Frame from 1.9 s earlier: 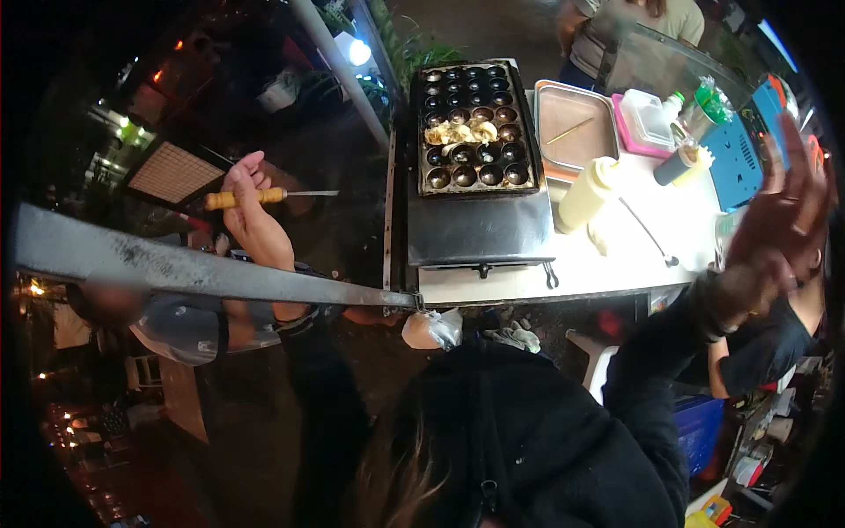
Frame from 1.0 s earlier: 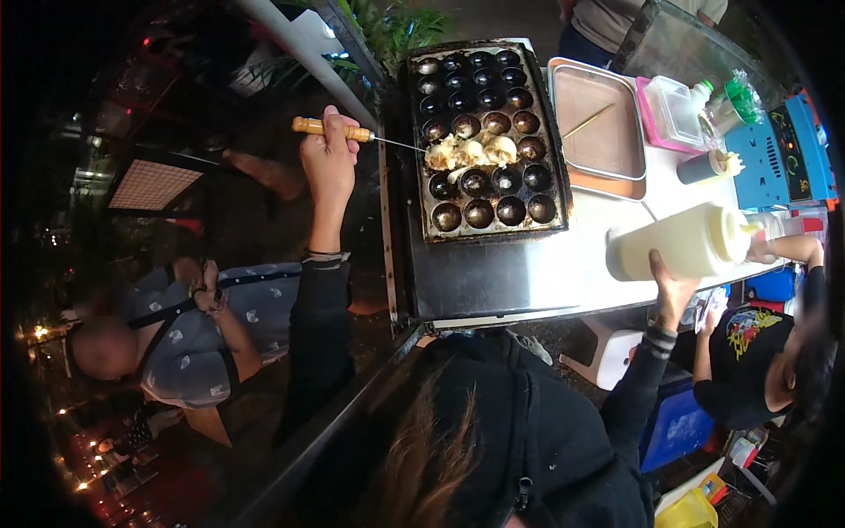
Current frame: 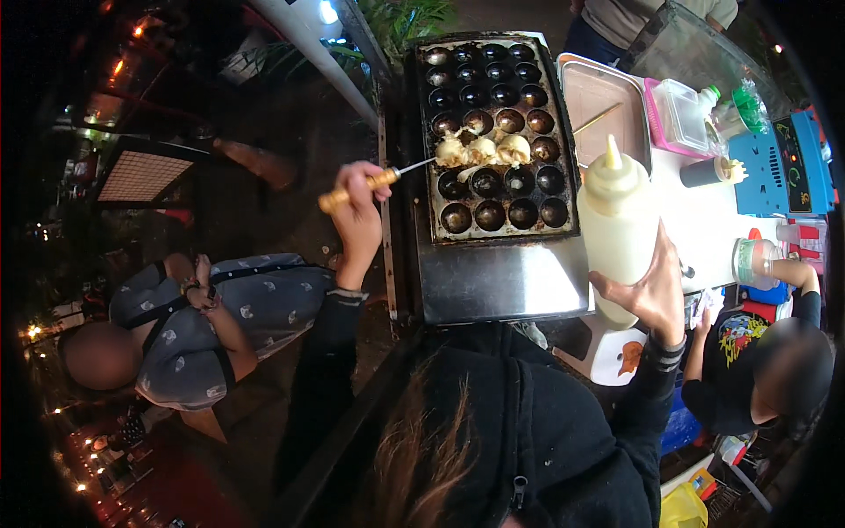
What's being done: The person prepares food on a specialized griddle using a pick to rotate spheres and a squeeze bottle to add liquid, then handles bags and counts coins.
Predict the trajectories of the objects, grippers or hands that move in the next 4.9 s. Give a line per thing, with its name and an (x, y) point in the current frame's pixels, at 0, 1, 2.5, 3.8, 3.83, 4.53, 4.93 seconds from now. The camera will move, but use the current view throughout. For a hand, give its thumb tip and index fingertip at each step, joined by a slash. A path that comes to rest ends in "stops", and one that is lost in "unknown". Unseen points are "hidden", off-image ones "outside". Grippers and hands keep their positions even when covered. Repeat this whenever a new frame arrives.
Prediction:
wooden-handled metal pick: (383, 178) (371, 169) (385, 174) (387, 175) (387, 177) (400, 204) (405, 207)
large batter squeeze bottle: (619, 238) (586, 237) (550, 228) (555, 227) (555, 228) (588, 216) (611, 236)
left hand: (350, 170)/(369, 172) (336, 158)/(364, 163) (354, 172)/(380, 174) (356, 173)/(383, 175) (356, 175)/(383, 176) (383, 204)/(394, 198) (386, 208)/(393, 201)
right hand: (600, 274)/(630, 207) (586, 279)/(601, 206) (547, 261)/(572, 207) (553, 251)/(578, 209) (554, 251)/(579, 210) (585, 258)/(607, 187) (606, 288)/(622, 204)

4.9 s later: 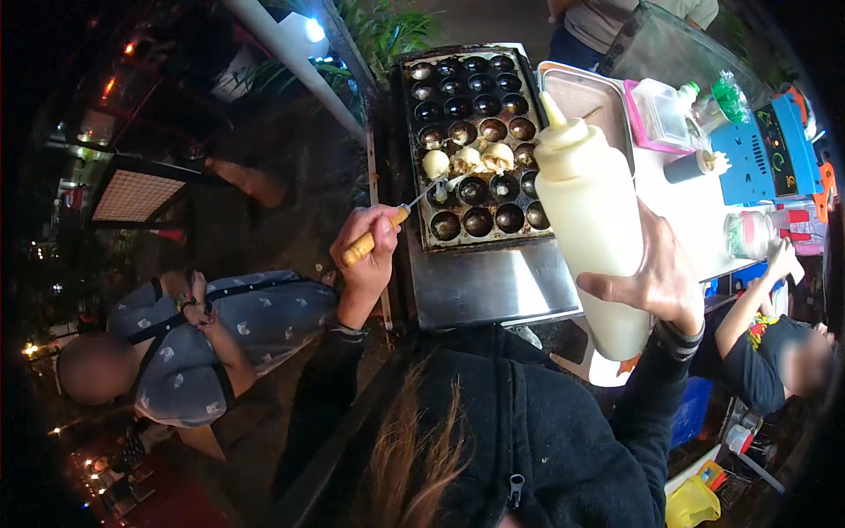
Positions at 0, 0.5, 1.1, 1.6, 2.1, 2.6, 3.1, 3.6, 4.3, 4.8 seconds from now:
wooden-handled metal pick: (396, 216) (420, 121) (449, 105) (421, 105) (436, 119) (397, 158) (392, 166) (392, 168) (395, 169) (420, 218)
large batter squeeze bottle: (594, 231) (595, 259) (591, 267) (589, 260) (585, 251) (563, 250) (556, 245) (558, 244) (557, 241) (598, 242)
left hand: (379, 218)/(385, 211) (399, 83)/(413, 109) (458, 71)/(446, 95) (409, 71)/(418, 94) (435, 91)/(435, 113) (371, 148)/(390, 151) (362, 159)/(384, 160) (363, 160)/(386, 160) (368, 163)/(389, 163) (422, 235)/(422, 217)
right hand: (593, 281)/(603, 200) (591, 294)/(607, 226) (583, 300)/(609, 235) (582, 291)/(605, 227) (578, 285)/(597, 228) (553, 277)/(582, 230) (543, 270)/(579, 232) (540, 263)/(576, 226) (545, 257)/(578, 230) (590, 270)/(615, 217)

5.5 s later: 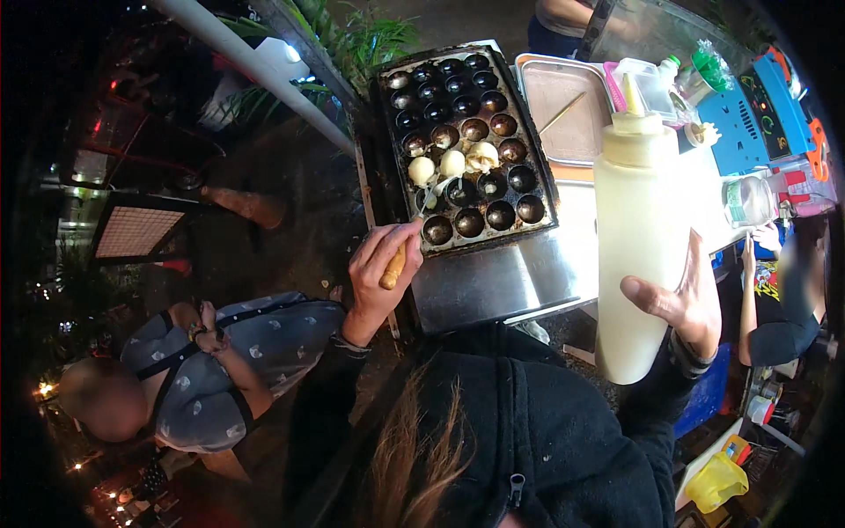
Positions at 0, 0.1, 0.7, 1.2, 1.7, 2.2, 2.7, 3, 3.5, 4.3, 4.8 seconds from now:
wooden-handled metal pick: (412, 230) (402, 225) (412, 235) (400, 218) (423, 108) (443, 112) (417, 155) stops
large batter squeeze bottle: (639, 242) (637, 241) (651, 248) (640, 256) (618, 260) (611, 257) (589, 249) (571, 255) (576, 252) (580, 246) (579, 243)
left hand: (413, 240)/(413, 225) (407, 237)/(406, 223) (404, 245)/(406, 233) (386, 222)/(391, 212) (406, 71)/(419, 95) (434, 78)/(437, 101) (400, 142)/(415, 147) (400, 155)/(417, 156) (389, 152)/(410, 154) stops
right hand: (632, 287)/(635, 220) (631, 285)/(635, 223) (642, 282)/(659, 240) (638, 283)/(648, 242) (608, 286)/(618, 240) (605, 274)/(620, 229) (578, 257)/(608, 221) (558, 266)/(585, 231) (557, 264)/(591, 232) (555, 256)/(580, 238) (553, 252)/(578, 229)

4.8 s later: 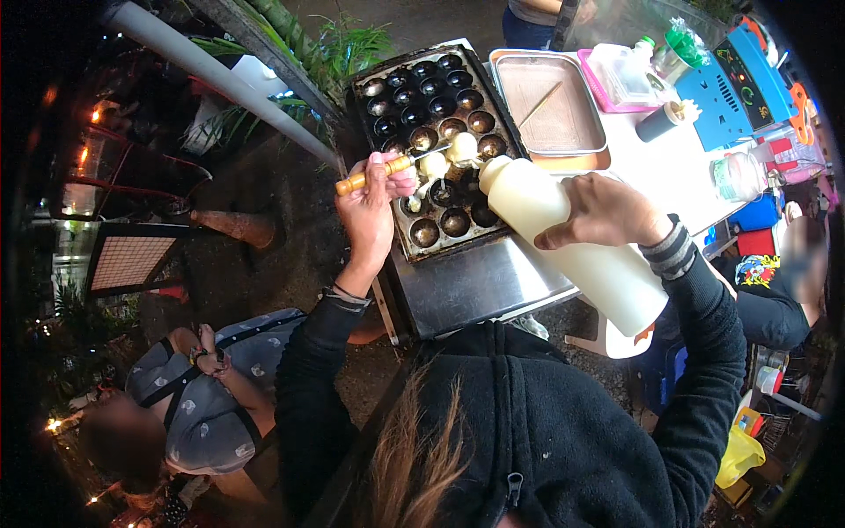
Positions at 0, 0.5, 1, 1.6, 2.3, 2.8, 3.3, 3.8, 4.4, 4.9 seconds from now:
wooden-handled metal pick: (396, 165) (428, 209) (428, 225) (428, 218) (436, 217) (423, 218) (422, 202) (425, 201) (397, 208) (350, 231)
large batter squeeze bottle: (568, 232) (581, 225) (613, 231) (627, 241) (632, 251) (691, 234) (626, 212) (582, 195) stops
small white plastic bag: (605, 229) (605, 229) (605, 229) (605, 229) (605, 229) (605, 229) (605, 229) (605, 229) (605, 229) (643, 291)
left hand: (374, 158)/(394, 158) (438, 220)/(438, 202) (433, 245)/(434, 225) (431, 233)/(435, 217) (444, 232)/(447, 214) (425, 230)/(432, 217) (427, 211)/(430, 195) (426, 218)/(429, 202) (388, 224)/(388, 205) (330, 255)/(334, 224)
right hand: (543, 244)/(566, 219) (567, 233)/(571, 189) (606, 258)/(616, 191) (625, 275)/(624, 219) (627, 284)/(625, 234) (670, 245)/(681, 235) (602, 215)/(616, 208) (557, 208)/(576, 194) (590, 226)/(624, 201) (598, 251)/(599, 239)

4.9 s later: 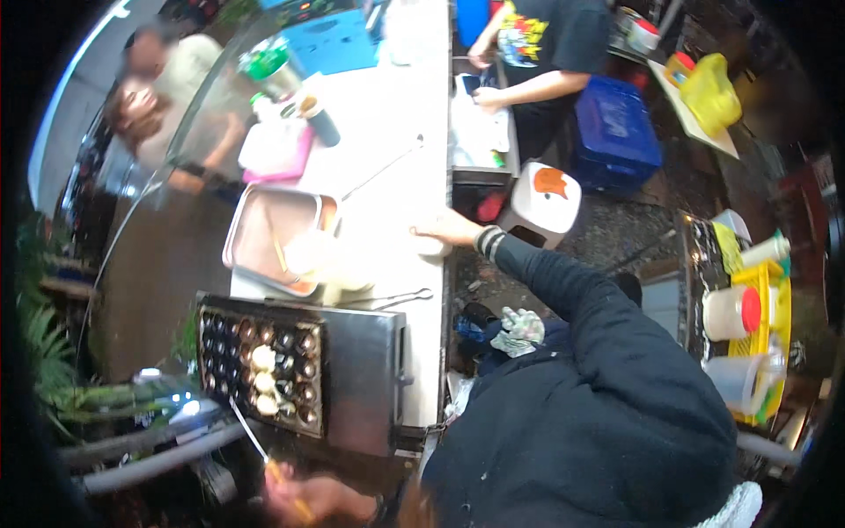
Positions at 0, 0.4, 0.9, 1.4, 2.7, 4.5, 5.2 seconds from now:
small white plastic bag: (429, 238) (555, 213) (668, 160) (695, 135) hidden (718, 79) (728, 69)
yellow plastic bag: (710, 92) (710, 92) (710, 92) (710, 92) (710, 92) (714, 115) (711, 118)
left hand: (275, 489)/(266, 472) (330, 493)/(318, 472) (503, 302)/(489, 311) (532, 275)/(523, 288) (510, 274)/(503, 279) (700, 88)/(694, 87) (708, 99)/(700, 91)
right hand: (418, 238)/(411, 229) (525, 212)/(522, 214) (647, 166)/(641, 169) (677, 145)/(671, 144) (635, 170)/(631, 167) (703, 95)/(707, 96) (693, 91)/(696, 88)

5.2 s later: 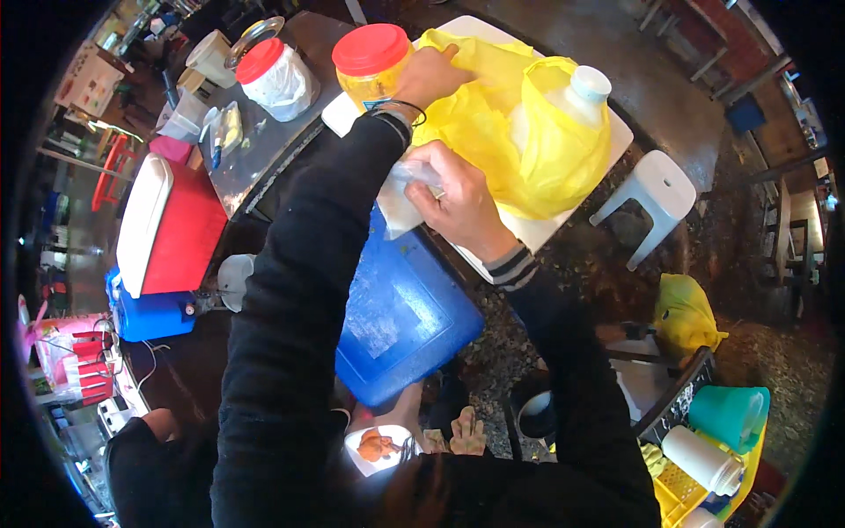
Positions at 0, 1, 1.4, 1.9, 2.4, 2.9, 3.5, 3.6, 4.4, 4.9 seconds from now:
wooden-handled metal pick: hidden (417, 385) outside outside outside outside outside outside outside outside
yellow plastic bag: (522, 121) (478, 162) (478, 162) hidden hidden hidden hidden hidden hidden hidden
left hand: (484, 71)/(453, 54) (412, 390)/(406, 386) (364, 522)/(362, 519) outside outside outside outside outside outside outside
right hand: (411, 186)/(414, 163) (476, 181)/(476, 167) (347, 449)/(344, 448) unknown

